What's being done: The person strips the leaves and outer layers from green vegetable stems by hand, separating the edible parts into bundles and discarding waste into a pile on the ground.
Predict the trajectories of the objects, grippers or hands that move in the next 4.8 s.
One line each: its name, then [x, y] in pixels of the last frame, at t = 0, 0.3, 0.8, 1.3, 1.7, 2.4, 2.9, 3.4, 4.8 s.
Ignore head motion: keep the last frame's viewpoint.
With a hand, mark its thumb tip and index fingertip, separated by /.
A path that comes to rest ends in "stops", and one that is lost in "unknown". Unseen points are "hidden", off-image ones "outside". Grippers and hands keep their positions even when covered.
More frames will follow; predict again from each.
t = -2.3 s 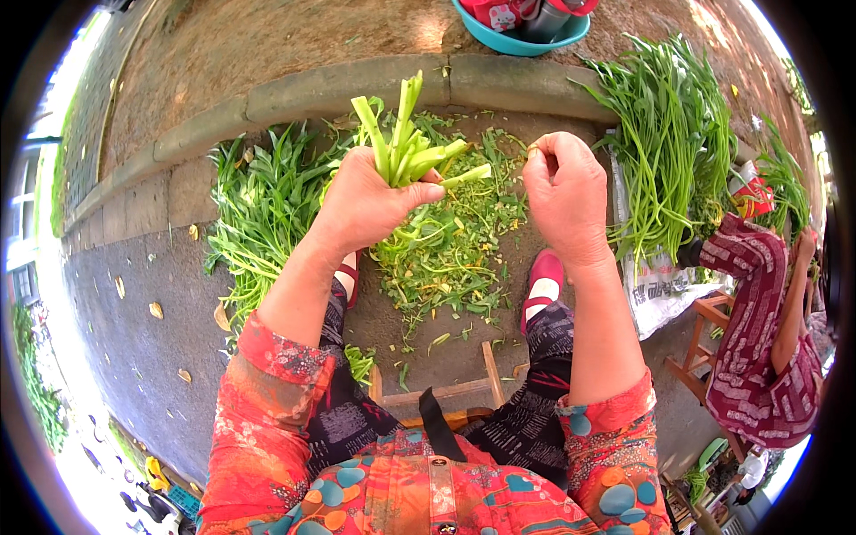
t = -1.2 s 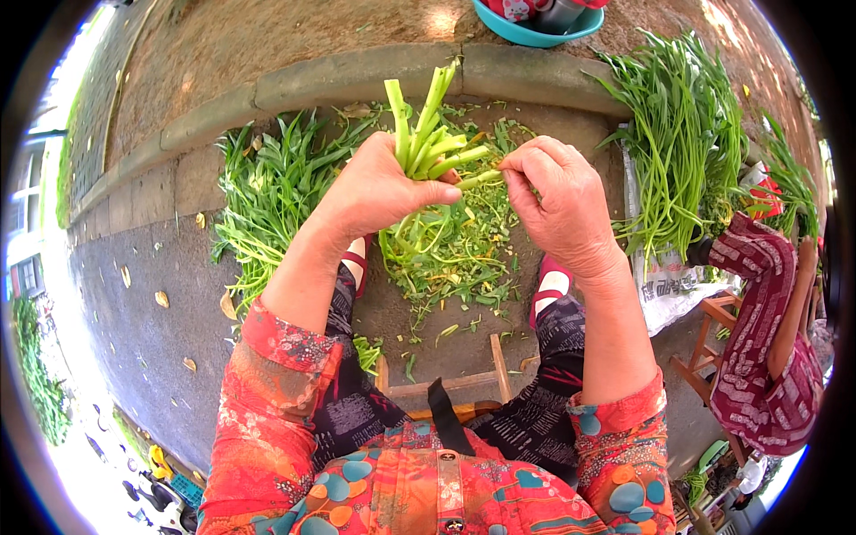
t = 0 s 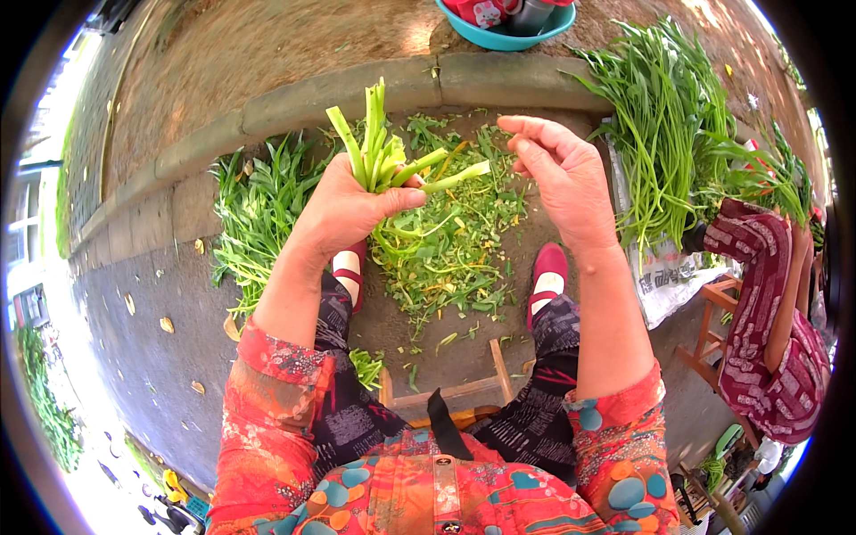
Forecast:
bunch of green vegetable stems: [373, 166] [388, 174] [388, 168] [379, 162] [384, 160] [394, 165] [413, 177] [380, 168] [398, 163]
single green vegetable stem: [455, 179] [453, 200] [450, 188] [449, 175] [448, 174] [456, 174] [464, 190] [452, 181] [463, 183]
left hand: [422, 196]/[412, 179] [417, 208]/[413, 191] [419, 203]/[416, 188] [420, 195]/[412, 183] [421, 191]/[415, 181] [429, 192]/[423, 179] [432, 205]/[426, 193] [426, 197]/[416, 185] [434, 196]/[427, 185]
right hand: [514, 145]/[504, 136] [492, 185]/[485, 180] [494, 171]/[490, 169] [511, 143]/[504, 144] [493, 155]/[488, 154] [489, 166]/[484, 170] [494, 184]/[502, 176] [515, 157]/[515, 159] [501, 173]/[496, 175]

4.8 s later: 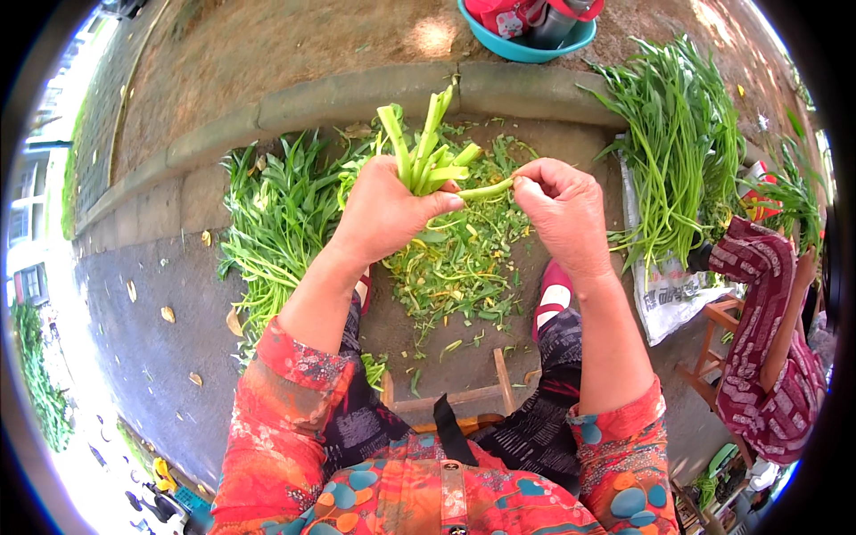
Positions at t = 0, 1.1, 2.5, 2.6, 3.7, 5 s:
bunch of green vegetable stems: [420, 169] [422, 165] [416, 170] [416, 171] [403, 161] [452, 165]
single green vegetable stem: [483, 193] [482, 174] [481, 187] [481, 188] [459, 197] [512, 187]
left hand: [454, 204]/[447, 192] [471, 194]/[457, 179] [461, 201]/[451, 190] [461, 203]/[451, 190] [433, 198]/[432, 187] [490, 199]/[486, 186]
right hand: [521, 185]/[516, 186] [510, 169]/[507, 163] [541, 167]/[529, 151] [536, 170]/[523, 154] [495, 189]/[500, 184] [535, 187]/[527, 178]

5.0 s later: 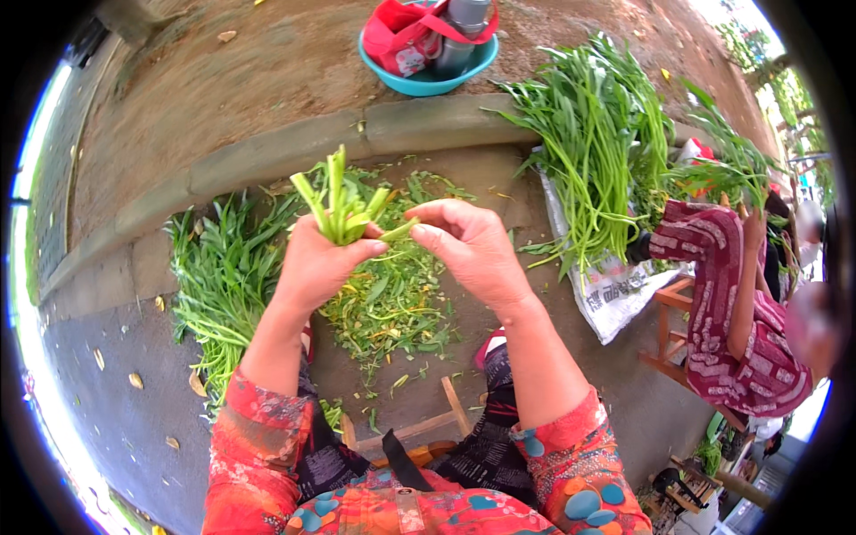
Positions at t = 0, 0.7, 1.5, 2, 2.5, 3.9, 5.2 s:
bunch of green vegetable stems: [340, 222] [372, 231] [355, 233] [346, 238] [352, 236] [331, 238] [323, 232]
single green vegetable stem: [397, 233] [427, 240] [410, 234] [396, 241] [409, 241] [388, 261] [384, 249]
left hand: [379, 247]/[375, 236] [416, 258]/[403, 243] [392, 259]/[386, 246] [381, 261]/[375, 250] [387, 258]/[383, 250] [361, 270]/[357, 263] [360, 261]/[354, 252]
right hand: [417, 230]/[411, 221] [446, 213]/[442, 221] [439, 220]/[436, 217] [423, 225]/[428, 229] [436, 228]/[448, 225] [421, 253]/[422, 247] [437, 228]/[432, 231]

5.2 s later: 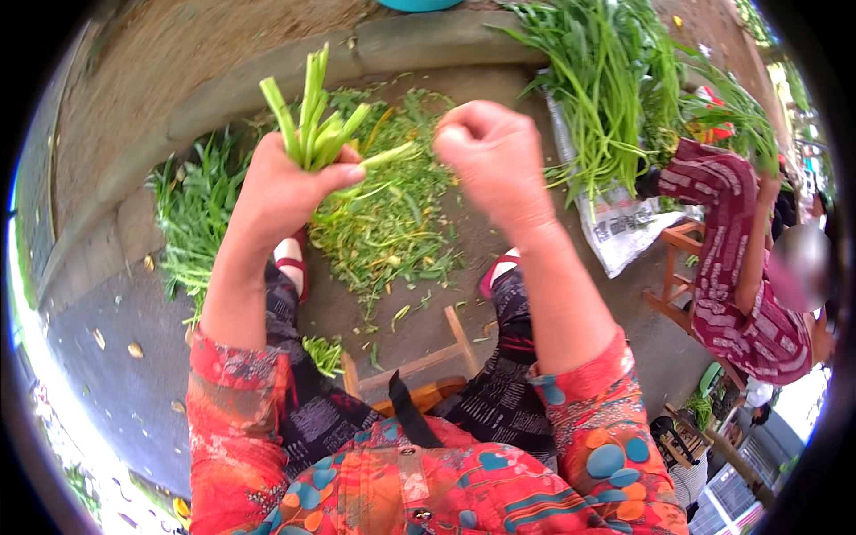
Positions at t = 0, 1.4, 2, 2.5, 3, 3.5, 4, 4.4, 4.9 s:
bunch of green vegetable stems: [312, 143] [319, 139] [319, 132] [321, 123] [338, 155] [296, 169] [305, 152] [290, 143] [310, 147]
single green vegetable stem: [385, 158] [395, 152] [399, 132] [398, 111] [400, 177] [355, 196] [373, 176] [368, 147] [378, 153]
left hand: [357, 173]/[350, 164] [364, 171]/[359, 156] [377, 158]/[364, 148] [378, 143]/[368, 134] [365, 188]/[366, 177] [323, 202]/[328, 192] [345, 186]/[344, 175] [341, 169]/[336, 157] [351, 177]/[348, 161]
right hand: [447, 132]/[441, 136] [436, 136]/[437, 145] [479, 97]/[468, 104] [481, 109]/[458, 79] [440, 164]/[439, 162] [399, 197]/[401, 190] [416, 163]/[413, 159] [446, 126]/[442, 123] [411, 142]/[407, 143]

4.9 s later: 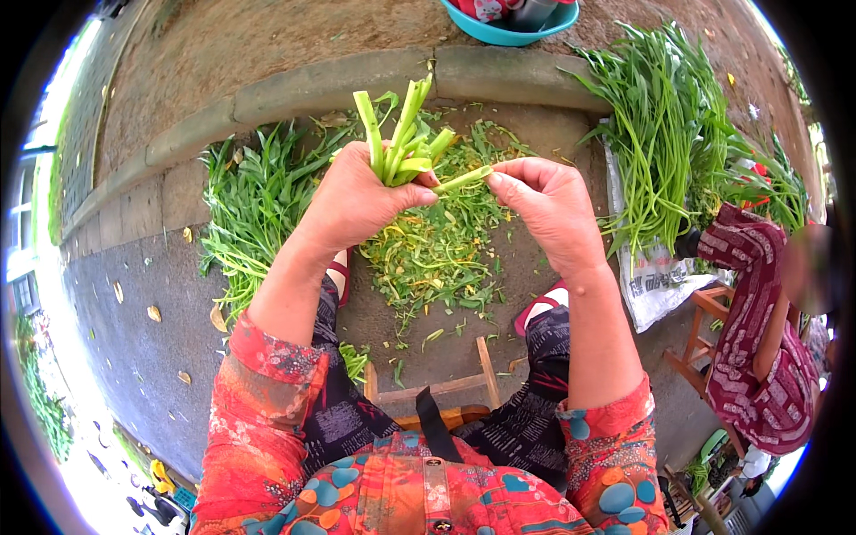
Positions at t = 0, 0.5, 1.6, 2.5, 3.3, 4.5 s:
bunch of green vegetable stems: [396, 160] [403, 165] [388, 162] [380, 141] [411, 161] [399, 170]
single green vegetable stem: [460, 181] [466, 186] [451, 190] [468, 206] [474, 185] [449, 212]
left hand: [431, 198]/[430, 182] [431, 201]/[430, 188] [414, 195]/[417, 184] [409, 167]/[404, 164] [453, 200]/[442, 187] [431, 217]/[423, 207]
right hand: [493, 177]/[487, 176] [494, 186]/[492, 191] [520, 176]/[516, 169] [525, 208]/[525, 215] [528, 164]/[531, 172] [486, 210]/[486, 203]

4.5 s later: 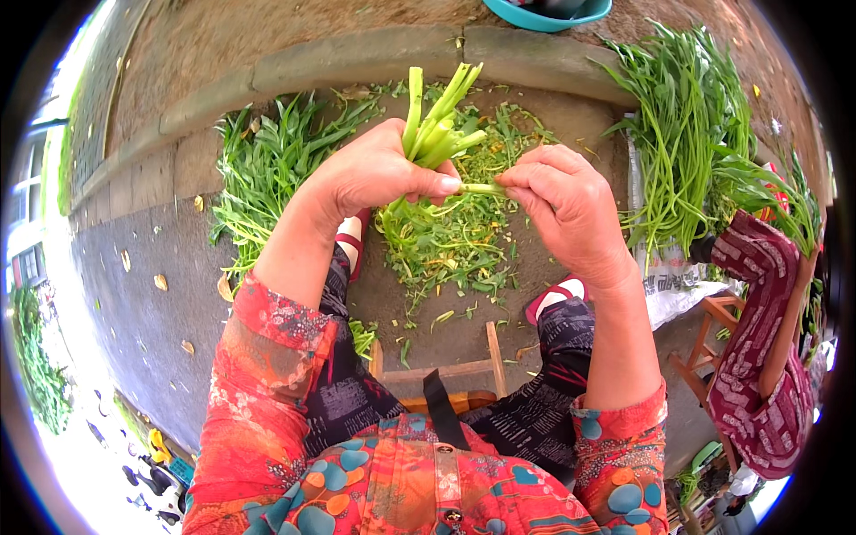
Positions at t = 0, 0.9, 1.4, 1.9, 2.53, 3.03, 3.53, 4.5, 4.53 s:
bunch of green vegetable stems: [427, 142] [432, 147] [412, 126] [434, 144] [437, 145] [422, 123] [432, 130] [453, 145] [453, 145]
single green vegetable stem: [476, 189] [477, 196] [476, 156] [483, 175] [485, 180] [481, 144] [490, 154] [503, 168] [503, 168]
left hand: [458, 192]/[449, 182] [460, 201]/[452, 188] [453, 169]/[443, 156] [457, 183]/[454, 170] [460, 188]/[457, 175] [468, 162]/[460, 149] [473, 170]/[468, 156] [485, 182]/[480, 168] [485, 181]/[480, 168]
right hand: [515, 190]/[515, 182] [514, 196]/[520, 194] [566, 149]/[566, 152] [523, 164]/[520, 151] [522, 169]/[521, 167] [568, 138]/[564, 130] [520, 157]/[514, 147] [525, 164]/[532, 169] [525, 165]/[533, 168]

